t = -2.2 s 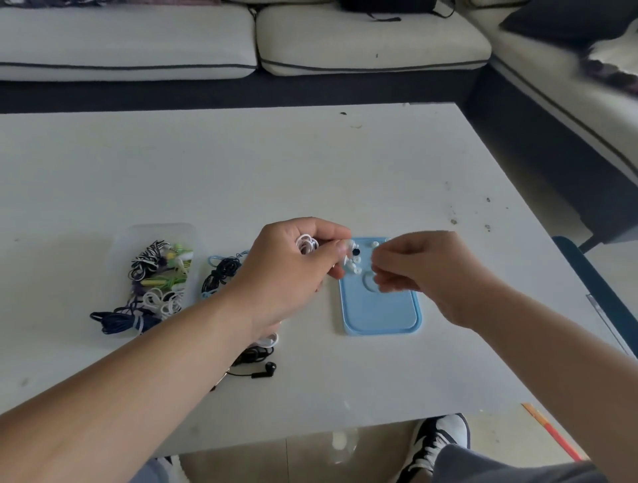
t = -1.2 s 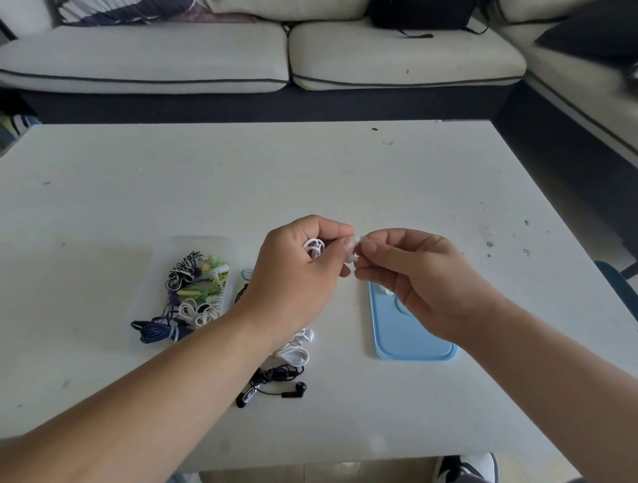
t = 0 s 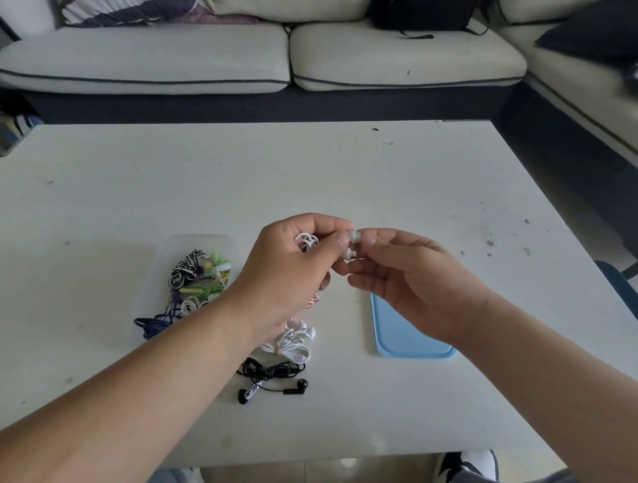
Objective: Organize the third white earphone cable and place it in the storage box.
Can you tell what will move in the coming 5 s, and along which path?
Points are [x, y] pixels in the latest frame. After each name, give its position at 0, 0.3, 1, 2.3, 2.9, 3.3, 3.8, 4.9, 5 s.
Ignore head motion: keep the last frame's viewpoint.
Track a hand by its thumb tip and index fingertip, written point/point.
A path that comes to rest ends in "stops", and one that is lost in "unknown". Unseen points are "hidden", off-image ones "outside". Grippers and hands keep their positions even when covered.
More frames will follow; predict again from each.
white earphones: [306, 242] [273, 241] [207, 309] hidden hidden hidden hidden hidden hidden
white earphones: [290, 338] [290, 338] [290, 338] [301, 305] [309, 279] [333, 284] [371, 296] [375, 275] [373, 279]
white ear tip: [356, 236] [319, 238] hidden hidden hidden hidden hidden hidden hidden
left hand: [343, 235]/[351, 229] [307, 235]/[313, 230] [222, 274]/[210, 236] [311, 305]/[311, 294] [304, 264]/[338, 257] [344, 257]/[355, 248] [389, 263]/[387, 264] [383, 266]/[392, 261] [380, 270]/[389, 266]
right hand: [366, 243]/[347, 246] [330, 243]/[323, 247] [258, 258]/[257, 265] [328, 350]/[334, 358] [336, 296]/[322, 272] [355, 273]/[350, 278] [403, 284]/[401, 286] [450, 276]/[440, 281] [445, 278]/[436, 284]

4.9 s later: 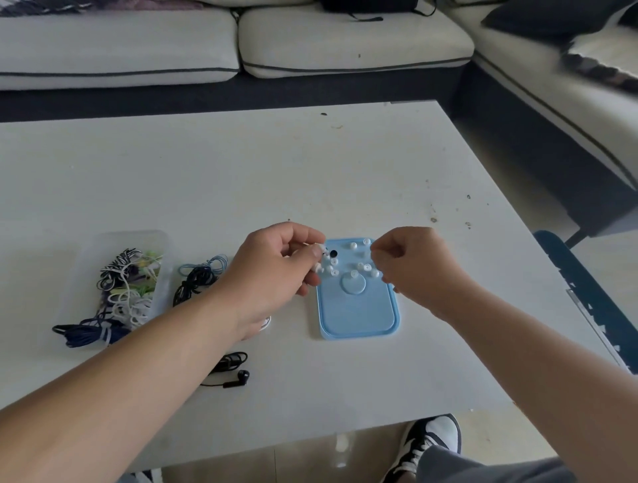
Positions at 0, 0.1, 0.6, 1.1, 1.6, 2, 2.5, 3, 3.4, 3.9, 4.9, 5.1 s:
white earphones: [311, 259] [309, 262] [279, 260] [286, 262] [274, 260] [267, 257] [266, 241] [267, 237] [264, 234] [262, 234] stops
white ear tip: hidden hidden hidden hidden hidden [324, 255] [303, 238] [305, 233] [304, 230] [301, 227] [298, 224] [294, 223]
left hand: [314, 249]/[322, 242] [312, 253]/[320, 248] [297, 257]/[307, 253] [303, 260]/[311, 255] [291, 257]/[299, 251] [287, 253]/[296, 245] [287, 236]/[296, 228] [291, 235]/[299, 226] [289, 232]/[297, 223] [289, 229]/[294, 221] [282, 227]/[288, 217] [282, 226]/[287, 217]
right hand: [386, 254]/[376, 259] [382, 256]/[374, 263] [384, 249]/[377, 258] [395, 267]/[385, 273] [340, 266]/[339, 279] [340, 260]/[340, 267] [308, 245]/[314, 241] [311, 241]/[309, 239] [310, 241]/[307, 238] [308, 235]/[301, 235] [308, 225]/[297, 231] [304, 230]/[297, 233]

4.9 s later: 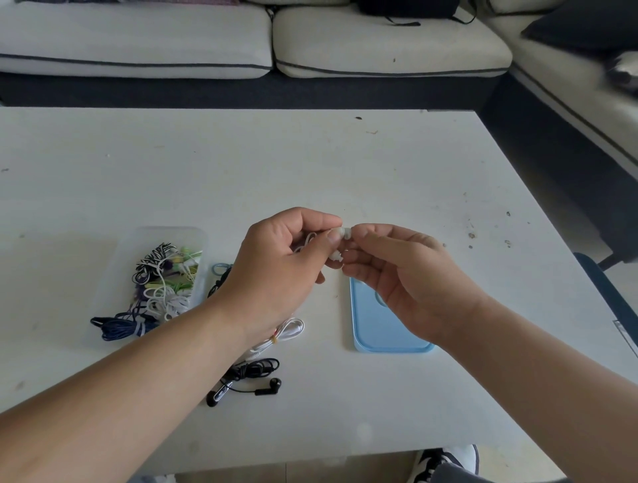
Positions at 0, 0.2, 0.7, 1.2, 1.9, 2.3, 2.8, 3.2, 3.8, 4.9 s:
white earphones: [311, 240] [310, 240] [315, 242] [308, 247] [302, 237] [306, 237] [308, 240] [311, 243] [310, 241] [164, 247]
white ear tip: [348, 233] [345, 232] [348, 236] [338, 240] [324, 217] [331, 218] [337, 223] [341, 227] [339, 224] hidden
white ear tip: hidden hidden hidden hidden [347, 237] [348, 241] [350, 245] [352, 250] [351, 246] hidden
left hand: [332, 235]/[339, 225] [331, 235]/[338, 225] [336, 236]/[341, 228] [330, 245]/[331, 237] [321, 236]/[315, 210] [328, 239]/[322, 212] [332, 245]/[326, 218] [336, 251]/[329, 226] [335, 243]/[328, 220] [168, 246]/[165, 233]
right hand: [359, 236]/[347, 240] [355, 240]/[347, 243] [358, 237]/[343, 243] [373, 273]/[370, 280] [355, 248]/[348, 235] [357, 253]/[347, 241] [358, 252]/[341, 247] [361, 258]/[346, 252] [360, 253]/[348, 251] [202, 259]/[194, 265]

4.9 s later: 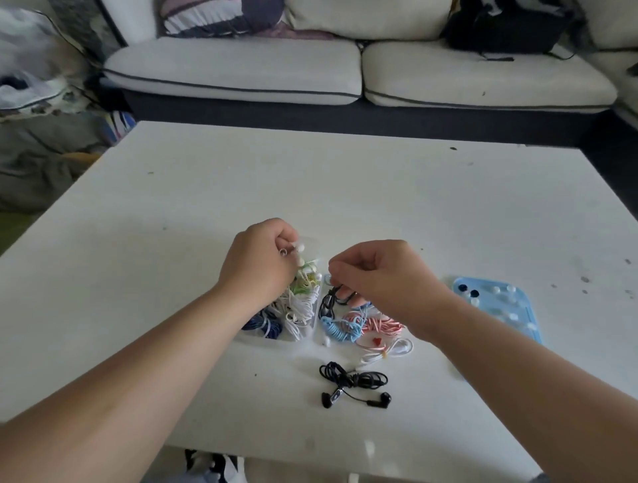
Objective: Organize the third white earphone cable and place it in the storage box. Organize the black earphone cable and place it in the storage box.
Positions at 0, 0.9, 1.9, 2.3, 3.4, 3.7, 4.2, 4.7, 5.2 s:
white earphones: [290, 253] [283, 276] stops
black earphones: [353, 380] [369, 381] [409, 280] [413, 269] [416, 278] [413, 272] [413, 256] [422, 259] [426, 253]
black ear tip: [475, 294] [475, 294] hidden hidden [473, 291] [473, 268] [477, 256] [475, 256] [469, 248]
left hand: [297, 253]/[297, 241] [343, 367]/[355, 368] [428, 272]/[449, 255] [449, 262]/[446, 271] [447, 271]/[447, 273] [439, 254]/[454, 253] [439, 247]/[452, 238] [451, 252]/[468, 236] [451, 250]/[459, 239]
right hand: [338, 269]/[331, 273] [422, 367]/[429, 383] [455, 293]/[426, 294] [459, 291]/[442, 277] [488, 292]/[478, 297] [481, 275]/[480, 270] [478, 272]/[477, 261] [475, 275]/[478, 267] [471, 263]/[469, 261]

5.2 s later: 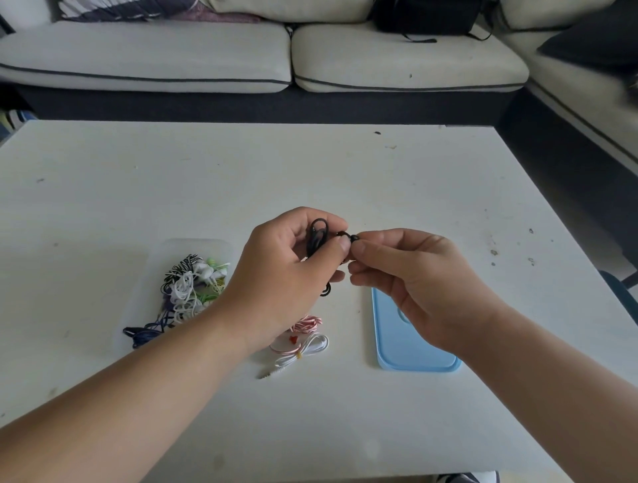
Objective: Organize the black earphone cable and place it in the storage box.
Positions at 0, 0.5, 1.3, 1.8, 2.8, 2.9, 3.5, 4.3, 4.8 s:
black earphones: [317, 247] [309, 243] [315, 249] [312, 248] [289, 263] [293, 268] [319, 292] [320, 304] [312, 306]
black ear tip: [381, 274] [381, 274] [381, 274] [381, 274] [381, 274] [381, 274] [381, 274] [381, 274] [364, 256]
left hand: [338, 242]/[344, 230] [334, 236]/[336, 225] [342, 245]/[351, 227] [339, 244]/[345, 229] [315, 233]/[315, 232] [320, 240]/[324, 236] [354, 270]/[365, 247] [344, 255]/[353, 246] [338, 259]/[343, 251]
right hand: [358, 254]/[356, 252] [353, 251]/[343, 247] [369, 249]/[351, 243] [365, 244]/[356, 243] [346, 289]/[336, 284] [354, 291]/[337, 271] [363, 264]/[357, 271] [412, 244]/[406, 249] [390, 273]/[387, 277]

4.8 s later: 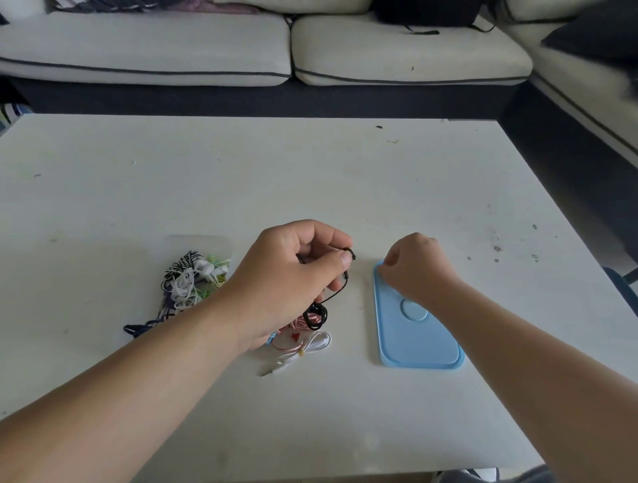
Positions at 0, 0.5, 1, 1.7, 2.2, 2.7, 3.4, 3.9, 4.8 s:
black earphones: [315, 304] [305, 291] [295, 287] [311, 280] [318, 285] [324, 292] [325, 289] [259, 290] hidden
black ear tip: [368, 253] [347, 232] [329, 223] [348, 220] [352, 226] [353, 231] [350, 226] [286, 232] hidden
left hand: [342, 256]/[347, 248] [328, 233]/[333, 224] [312, 221]/[322, 213] [327, 218]/[339, 209] [335, 225]/[345, 216] [338, 230]/[351, 225] [336, 228]/[345, 220] [278, 229]/[283, 226] [193, 273]/[212, 277]
right hand: [392, 269]/[390, 273] [351, 244]/[350, 233] [344, 236]/[334, 226] [360, 227]/[341, 221] [365, 232]/[349, 230] [365, 237]/[357, 234] [360, 235]/[354, 233] [314, 236]/[310, 234] [259, 257]/[254, 267]

